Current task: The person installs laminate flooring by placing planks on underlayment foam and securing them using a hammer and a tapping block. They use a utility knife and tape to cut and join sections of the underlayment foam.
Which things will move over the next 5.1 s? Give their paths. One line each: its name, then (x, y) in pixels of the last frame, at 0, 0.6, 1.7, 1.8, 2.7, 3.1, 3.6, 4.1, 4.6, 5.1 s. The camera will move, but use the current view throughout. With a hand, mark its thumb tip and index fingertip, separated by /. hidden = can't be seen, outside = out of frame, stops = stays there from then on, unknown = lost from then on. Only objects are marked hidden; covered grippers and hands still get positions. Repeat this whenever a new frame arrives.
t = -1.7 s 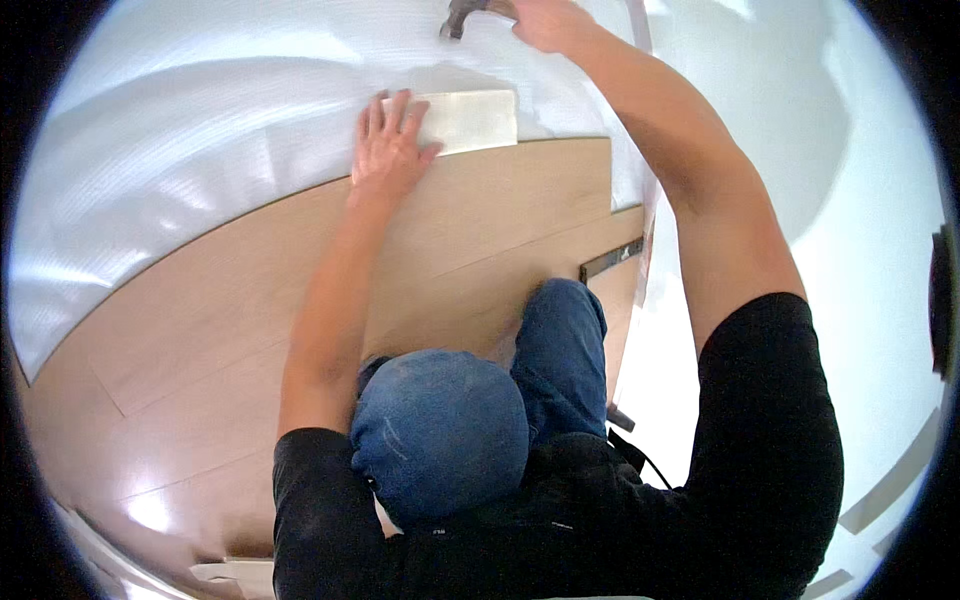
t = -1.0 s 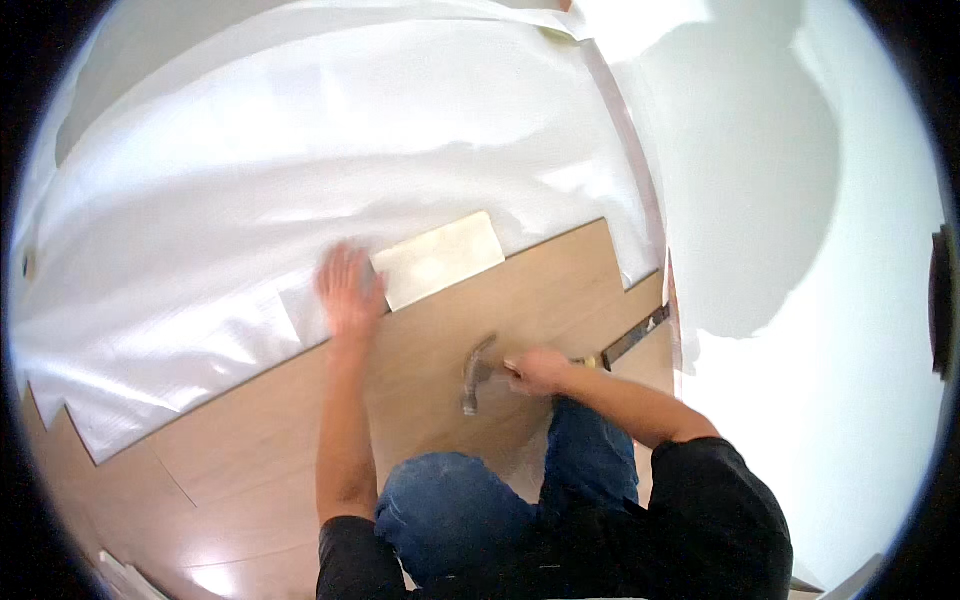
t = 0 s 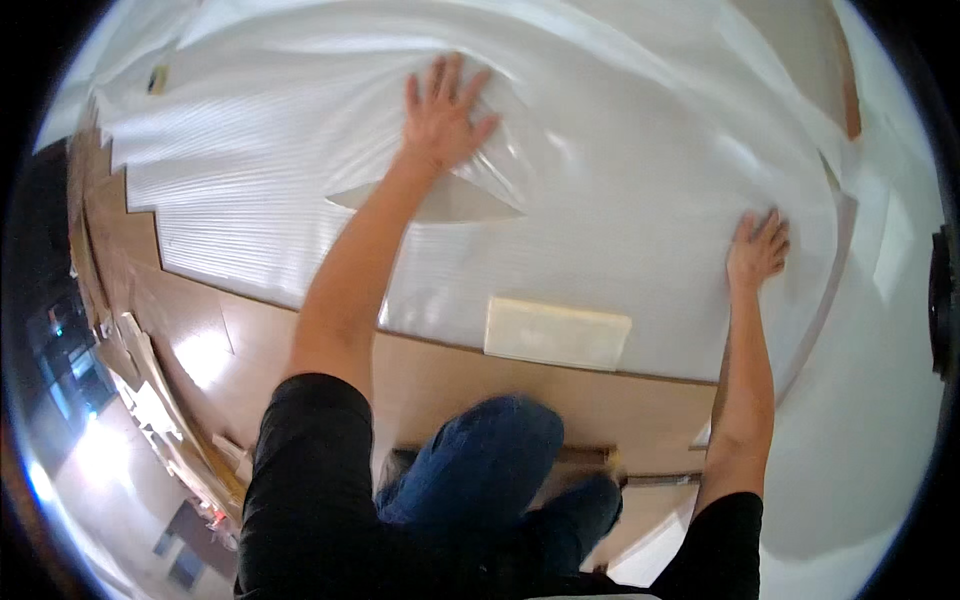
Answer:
claw hammer: (582, 454) (582, 454) (582, 454) (582, 454) (582, 454) (582, 454) (582, 454) (558, 430) (538, 409) (507, 388)
white foam underlayment sheet: (495, 195) (570, 173) (592, 159) (590, 158) (532, 113) (469, 86) stops
clear tape roll with blue core: hidden hidden (814, 61) (815, 59) hidden hidden hidden (816, 94) stops
left hand: (498, 119)/(488, 73) (580, 63)/(560, 30) (628, 45)/(622, 15) (628, 45)/(622, 15) outside (383, 295)/(393, 276) (329, 386)/(325, 368) (379, 369)/(374, 349) (365, 339)/(367, 330) (237, 367)/(228, 345)
right hand: (748, 226)/(776, 220) (737, 203)/(765, 207) (788, 77)/(798, 86) (796, 65)/(802, 76) (704, 404)/(726, 398) (574, 491)/(591, 482) (533, 439)/(541, 419) (538, 436)/(540, 407) (518, 408)/(520, 391) (547, 333)/(553, 303)

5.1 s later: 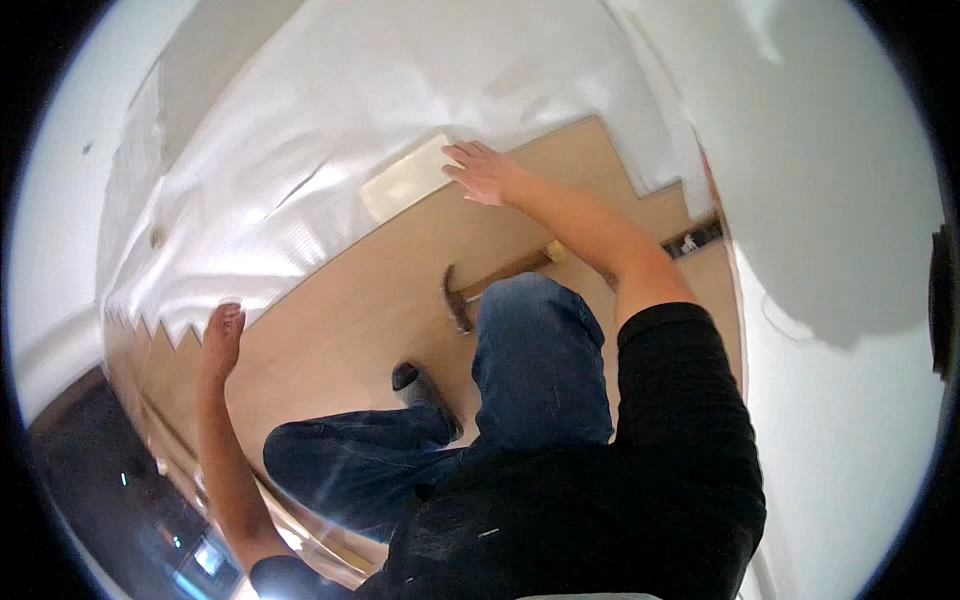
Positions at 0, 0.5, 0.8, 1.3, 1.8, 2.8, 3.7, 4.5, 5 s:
claw hammer: (492, 280) (492, 280) (492, 280) (492, 280) (492, 280) (492, 280) (514, 253) (585, 261) (601, 244)
white tapping block: (408, 177) (407, 188) (453, 170) (630, 139) (627, 140) (628, 146) (628, 146) (642, 173) (645, 167)
dark metal pull bar: (691, 240) (691, 240) (691, 240) (691, 240) (691, 240) (612, 229) (601, 178) (588, 178) (598, 171)
left hand: (240, 314)/(236, 308) (393, 401)/(379, 373) (442, 307)/(438, 287) (488, 255)/(475, 254) (487, 259)/(474, 255) (502, 259)/(482, 251) (528, 247)/(537, 240) (612, 171)/(645, 147) (601, 159)/(644, 144)
right hand: (466, 193)/(446, 165) (458, 181)/(423, 150) (495, 211)/(493, 159) (621, 181)/(649, 154) (621, 182)/(644, 155) (638, 187)/(684, 181) (521, 276)/(528, 262) (598, 279)/(599, 288) (611, 255)/(609, 255)

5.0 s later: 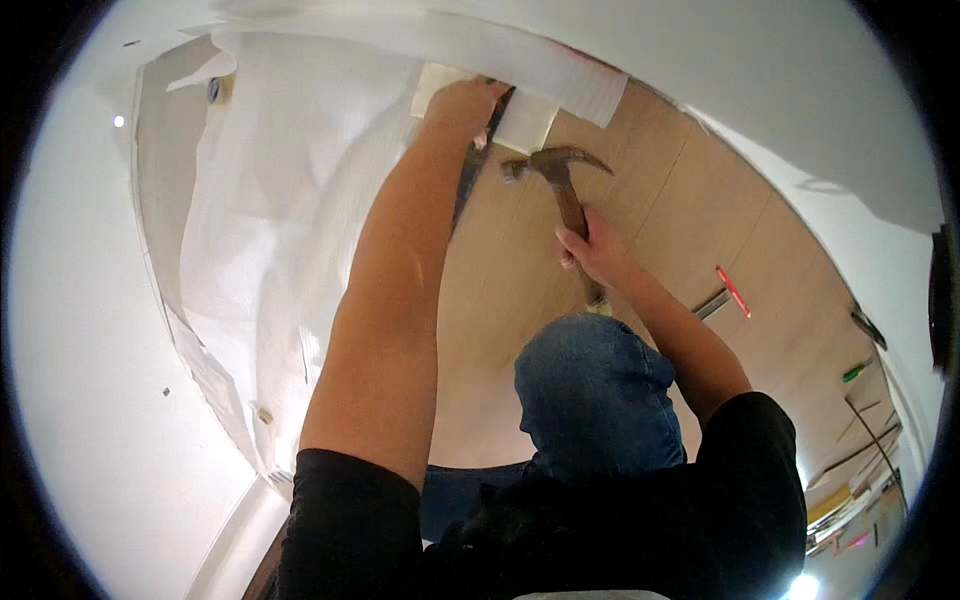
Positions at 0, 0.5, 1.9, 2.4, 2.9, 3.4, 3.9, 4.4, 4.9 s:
claw hammer: (567, 202) (495, 230) (522, 205) (513, 191) (506, 182) (500, 244) (601, 353) (489, 300) (599, 256)
white tapping block: (507, 114) (510, 114) (506, 114) (409, 208) (409, 208) (409, 208) (460, 170) (463, 163) (434, 187)
dark metal pull bar: (474, 162) (486, 147) (491, 143) (417, 256) (417, 256) (417, 256) (465, 231) (475, 222) (461, 225)
left hand: (476, 141)/(503, 81) (472, 122)/(514, 74) (488, 124)/(523, 76) (428, 232)/(416, 215) (473, 351)/(468, 334) (347, 325)/(351, 302) (495, 150)/(500, 123) (513, 145)/(518, 116) (440, 181)/(456, 113)
right hand: (559, 229)/(565, 224) (491, 253)/(504, 245) (520, 236)/(533, 226) (530, 215)/(545, 188) (556, 247)/(569, 219) (512, 273)/(524, 254) (599, 361)/(608, 343) (492, 283)/(506, 272) (608, 272)/(618, 245)

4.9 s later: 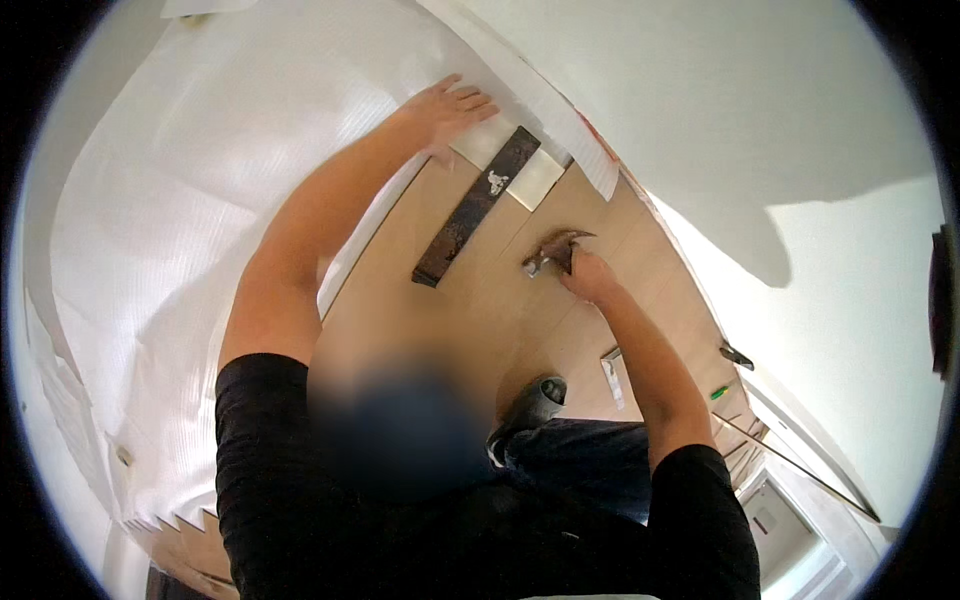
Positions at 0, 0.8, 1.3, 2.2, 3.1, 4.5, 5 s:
claw hammer: (564, 258) (545, 235) (518, 272) hidden hidden hidden hidden
white tapping block: (499, 154) (231, 530) outside (435, 584) (423, 595) hidden hidden
left hand: (445, 161)/(494, 105) (277, 469)/(239, 449) (488, 563)/(493, 563) (426, 531)/(431, 525) (488, 534)/(489, 532) outside outside
right hand: (565, 273)/(573, 252) (535, 285)/(534, 268) (519, 292)/(515, 275) (350, 390)/(347, 375) outside outside outside

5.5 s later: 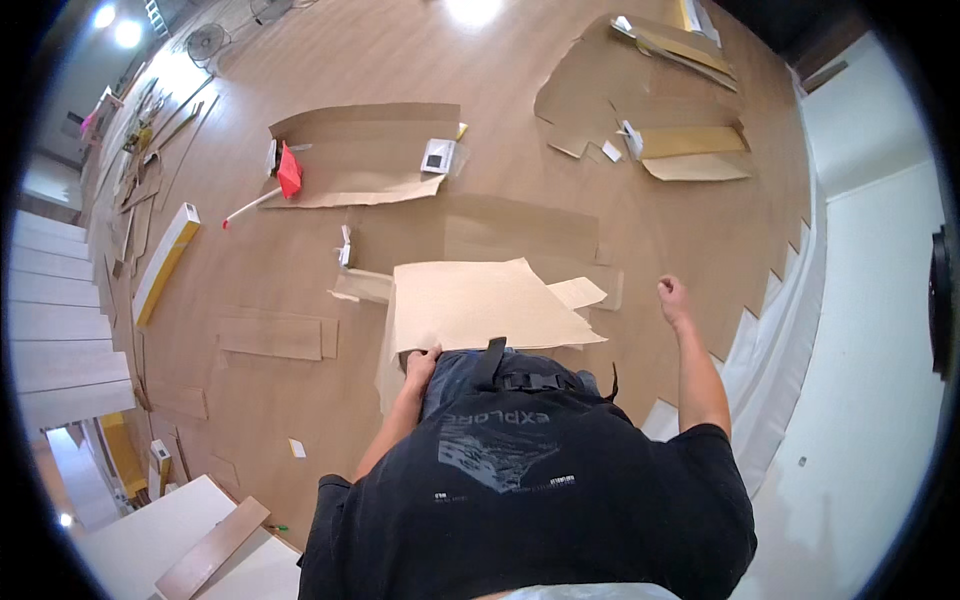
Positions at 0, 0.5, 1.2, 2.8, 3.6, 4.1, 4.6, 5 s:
flattened cardboard packaging: (480, 307) (490, 184) (439, 171) stops
large opened cardboard box: (600, 102) (600, 102) (600, 102) (612, 127) (591, 65) (662, 86) hidden hidden
laminate floor plank: (690, 141) (690, 141) (690, 141) (676, 151) (731, 104) (732, 160) (675, 250) (666, 369)
left hand: (435, 348)/(426, 351) (454, 221)/(454, 218) (475, 215)/(473, 217) (626, 164)/(622, 168) (507, 7)/(498, 5) (666, 152)/(680, 157) (700, 187)/(700, 193) (707, 293)/(708, 296)
right hand: (656, 293)/(657, 289) (625, 397)/(625, 401) (687, 214)/(686, 216) (655, 177)/(651, 187) (731, 173)/(730, 182) (715, 235)/(717, 241) (723, 275)/(733, 283) (567, 241)/(554, 255)

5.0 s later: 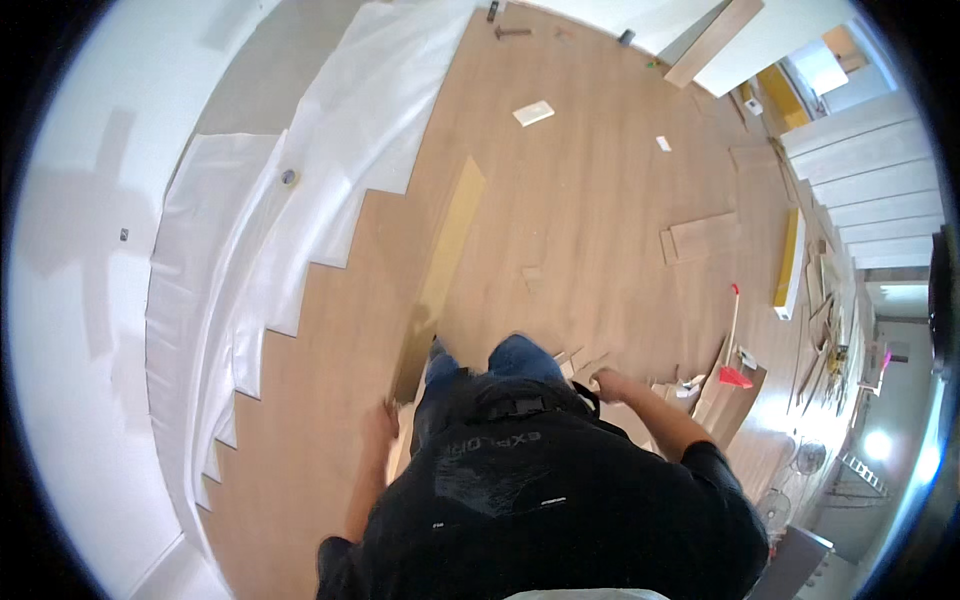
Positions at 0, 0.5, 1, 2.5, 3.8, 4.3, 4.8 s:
laminate floor plank: (427, 307) (403, 226) (425, 164) (430, 147) (450, 191) stops
clear tape roll with blue core: (290, 178) (290, 178) (290, 178) (290, 178) (290, 178) (287, 176) (370, 88)
left hand: (395, 411)/(385, 408) (380, 264)/(372, 264) (408, 184)/(406, 184) (449, 177)/(435, 176) (360, 164)/(352, 172) (361, 163)/(352, 171) (358, 170)/(349, 178)
right hand: (588, 398)/(589, 382) (571, 240)/(572, 237) (524, 120)/(528, 124) (443, 119)/(443, 126) (313, 165)/(305, 168) (298, 173)/(291, 175) (372, 74)/(365, 87)

